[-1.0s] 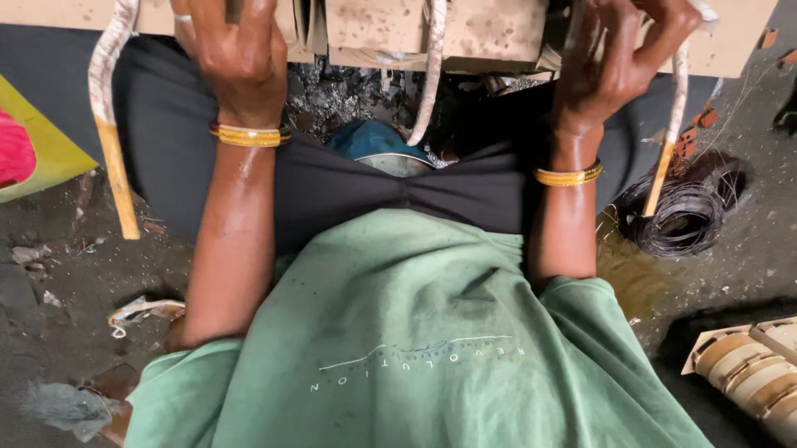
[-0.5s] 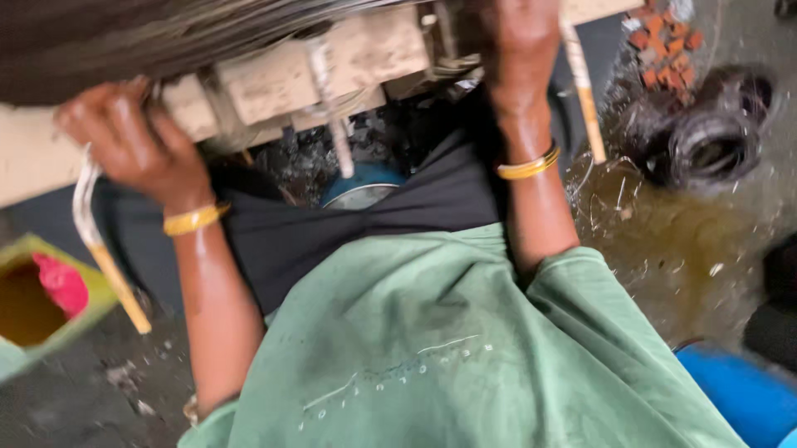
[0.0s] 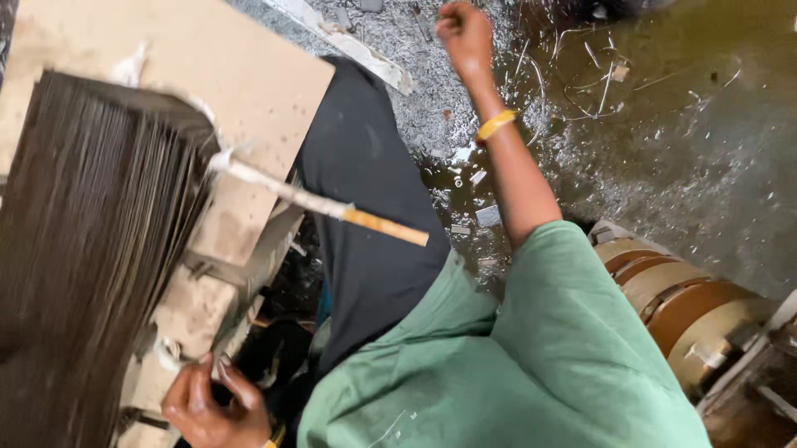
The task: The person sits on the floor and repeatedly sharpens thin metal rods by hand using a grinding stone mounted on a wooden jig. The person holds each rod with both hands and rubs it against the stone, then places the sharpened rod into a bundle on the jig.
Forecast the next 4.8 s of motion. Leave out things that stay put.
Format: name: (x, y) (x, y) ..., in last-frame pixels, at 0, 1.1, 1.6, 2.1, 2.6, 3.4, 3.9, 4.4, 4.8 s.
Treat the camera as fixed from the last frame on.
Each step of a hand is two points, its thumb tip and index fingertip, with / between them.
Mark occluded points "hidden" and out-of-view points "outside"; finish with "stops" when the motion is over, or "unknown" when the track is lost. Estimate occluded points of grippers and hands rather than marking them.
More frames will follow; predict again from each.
bunch of long grey notched metal strips: (334, 35) (331, 25) (326, 22) outside outside (190, 396) (177, 390) outside (173, 376)
left hand: (219, 363)/(203, 363) (232, 353)/(222, 347) (236, 354)/(224, 347) (240, 328)/(236, 319) outside (239, 394)/(196, 343) (230, 376)/(178, 360) (217, 431)/(144, 424) (235, 358)/(174, 344)
right hand: (424, 23)/(421, 9) (376, 79)/(380, 41) (370, 82)/(376, 49) (344, 55)/(350, 24) (372, 36)/outside (281, 289)/(204, 284) (275, 274)/(213, 272) (264, 326)/(194, 307) (273, 263)/(209, 249)

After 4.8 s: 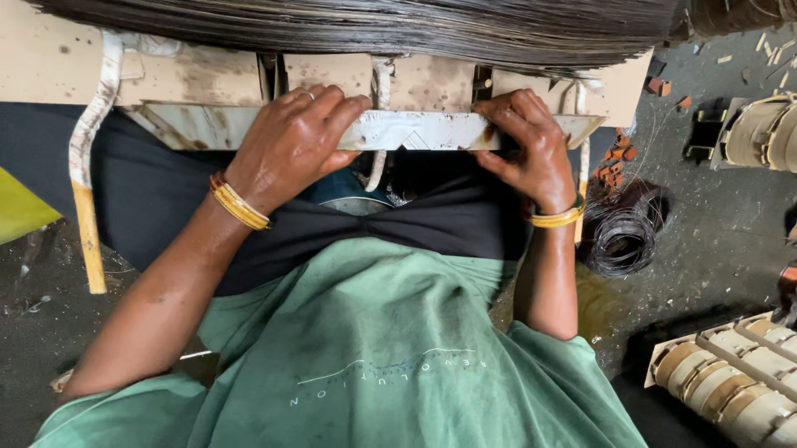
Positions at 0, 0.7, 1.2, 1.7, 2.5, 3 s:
left hand: (355, 162)/(366, 102) (396, 144)/(385, 99) (381, 147)/(377, 103) (387, 153)/(382, 94) (393, 143)/(375, 100) (401, 135)/(382, 92)
right hand: (473, 159)/(476, 104) (419, 134)/(444, 104) (417, 143)/(436, 105) (414, 141)/(425, 95) stops

